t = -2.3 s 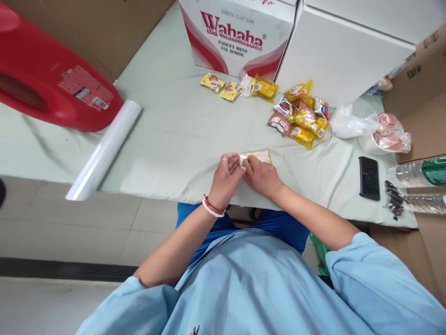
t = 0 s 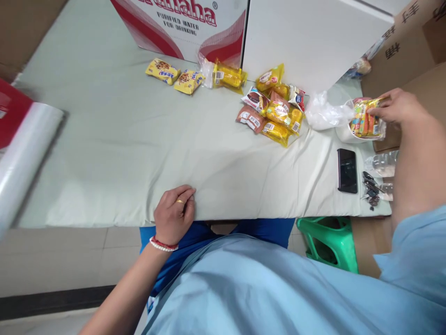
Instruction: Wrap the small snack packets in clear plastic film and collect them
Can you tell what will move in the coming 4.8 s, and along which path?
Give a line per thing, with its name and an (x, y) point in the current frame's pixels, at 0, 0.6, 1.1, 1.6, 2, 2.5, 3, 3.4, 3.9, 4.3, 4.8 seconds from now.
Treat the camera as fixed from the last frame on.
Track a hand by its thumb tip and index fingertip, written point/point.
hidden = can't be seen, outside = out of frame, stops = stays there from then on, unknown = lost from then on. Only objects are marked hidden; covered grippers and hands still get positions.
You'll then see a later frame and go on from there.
colorful orange-yellow snack packet in film: (367, 118) (359, 122) (365, 119) (361, 112) (365, 108) (368, 119) stops
clear plastic film sheet: hidden hidden hidden hidden hidden hidden (248, 192) (239, 201) (243, 198) (248, 195) (248, 204)
left hand: (192, 198)/(198, 192) (191, 198)/(199, 191) (191, 198)/(199, 191) (192, 198)/(199, 190) (191, 199)/(199, 190) (192, 200)/(200, 191) (240, 204)/(239, 202) (237, 207)/(235, 207) (227, 204)/(221, 190) (225, 213)/(223, 214) (223, 220)/(231, 228)
right hand: (374, 103)/(383, 110) (367, 111)/(363, 109) (378, 116)/(395, 97) (348, 123)/(374, 106) (358, 116)/(376, 102) (345, 116)/(345, 113) (246, 203)/(253, 198) (245, 208)/(248, 204) (260, 200)/(263, 197) (269, 197)/(271, 195) (267, 195)/(270, 194)

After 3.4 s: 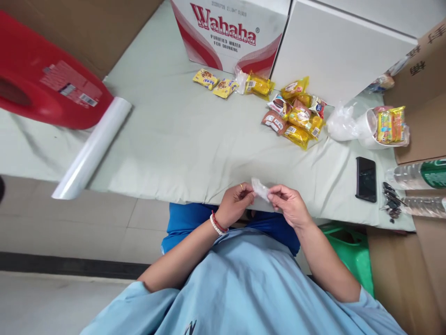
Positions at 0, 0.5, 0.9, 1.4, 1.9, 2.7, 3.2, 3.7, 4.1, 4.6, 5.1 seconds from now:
clear plastic film sheet: (261, 190) (264, 187) (270, 184) (269, 193) (266, 191) (264, 190) (268, 192) (263, 184) (261, 181) (261, 189) (248, 161)
left hand: (259, 194)/(256, 196) (252, 189)/(245, 179) (250, 196)/(247, 198) (247, 203)/(253, 211) (268, 208)/(263, 196) (219, 158)/(213, 157) (251, 190)/(250, 193) (237, 186)/(241, 186) (237, 186)/(239, 187) (252, 187)/(246, 190) (217, 167)/(223, 157)
right hand: (266, 195)/(268, 195) (280, 190)/(282, 190) (290, 188)/(290, 189) (287, 186)/(288, 188) (281, 184)/(282, 188) (290, 182)/(291, 187) (288, 185)/(288, 188) (273, 190)/(271, 191) (253, 190)/(253, 193) (259, 182)/(262, 185) (276, 168)/(281, 172)

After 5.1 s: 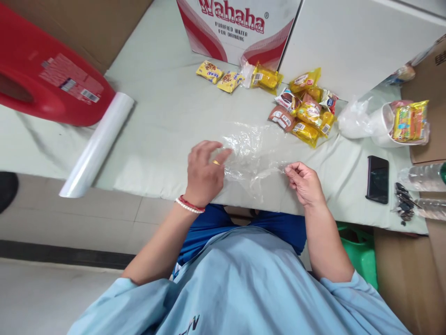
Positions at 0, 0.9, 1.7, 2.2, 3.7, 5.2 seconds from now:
clear plastic film sheet: (254, 160) (252, 165) (248, 169) (248, 175) (243, 165) (251, 169)
left hand: (223, 166)/(229, 156) (229, 188)/(235, 167) (218, 197)/(231, 160) (216, 196)/(229, 162) (218, 151)/(226, 145) (234, 159)/(230, 141)
right hand: (284, 168)/(288, 171) (273, 189)/(262, 175) (251, 197)/(243, 174) (296, 193)/(294, 188) (216, 200)/(209, 183) (275, 176)/(276, 161)

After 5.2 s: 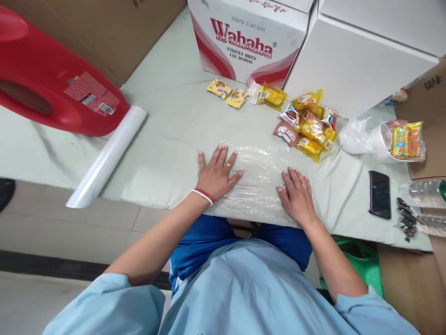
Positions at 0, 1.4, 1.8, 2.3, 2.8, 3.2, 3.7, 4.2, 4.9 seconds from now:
pair of small flat yellow snack packets: (229, 93) (210, 83) (222, 102) (323, 164) (317, 173) (327, 170) (264, 173) (253, 172) (251, 172)
right hand: (280, 189)/(281, 174) (204, 81)/(213, 75) (223, 109)/(225, 92) (319, 170)/(324, 162) (309, 186)/(319, 162) (323, 178)/(333, 160) (271, 164)/(261, 162) (249, 184)/(247, 161) (254, 181)/(246, 165)

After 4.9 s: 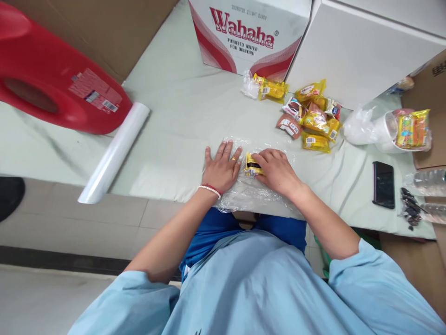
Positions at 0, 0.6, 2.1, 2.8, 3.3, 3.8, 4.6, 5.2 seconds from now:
clear plastic film sheet: (254, 179) (253, 179) (250, 175) (253, 176) (254, 162) stops
pair of small flat yellow snack packets: (255, 165) (252, 171) (252, 170) (255, 172) (255, 172) (255, 172) (262, 172) (262, 172)
left hand: (240, 162)/(242, 148) (239, 163)/(242, 148) (230, 163)/(231, 143) (216, 206)/(221, 205) (218, 164)/(215, 167) (193, 157)/(195, 151) (260, 177)/(266, 169) (259, 173)/(265, 169)
right hand: (258, 174)/(250, 158) (249, 183)/(243, 162) (253, 180)/(248, 161) (287, 214)/(280, 209) (289, 166)/(288, 168) (286, 159)/(287, 163) (250, 148)/(251, 135) (254, 146)/(257, 144)

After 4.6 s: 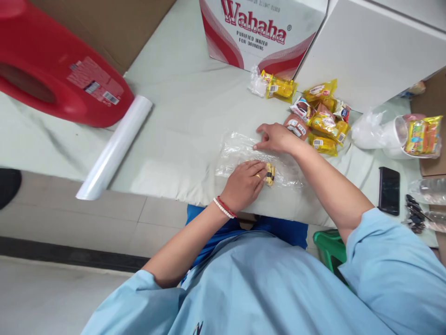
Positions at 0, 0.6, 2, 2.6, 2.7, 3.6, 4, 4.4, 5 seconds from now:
clear plastic film sheet: (256, 160) (258, 160) (254, 176) (262, 173) (265, 172) (269, 175) (271, 175) (254, 163) (274, 172)
pair of small flat yellow snack packets: (266, 173) (266, 173) (257, 172) (253, 170) (256, 170) (260, 168) (260, 169) (254, 162) (271, 171)
left hand: (265, 179)/(271, 171) (264, 175)/(270, 171) (237, 142)/(233, 140) (246, 175)/(242, 176) (252, 176)/(251, 176) (256, 183)/(266, 169) (257, 185)/(267, 170) (258, 190)/(264, 180) (272, 179)/(275, 167)
right hand: (254, 148)/(255, 135) (259, 147)/(262, 144) (262, 187)/(248, 184) (263, 184)/(250, 183) (263, 184)/(251, 184) (287, 171)/(293, 172) (285, 176)/(291, 177) (257, 156)/(257, 158) (281, 174)/(281, 175)

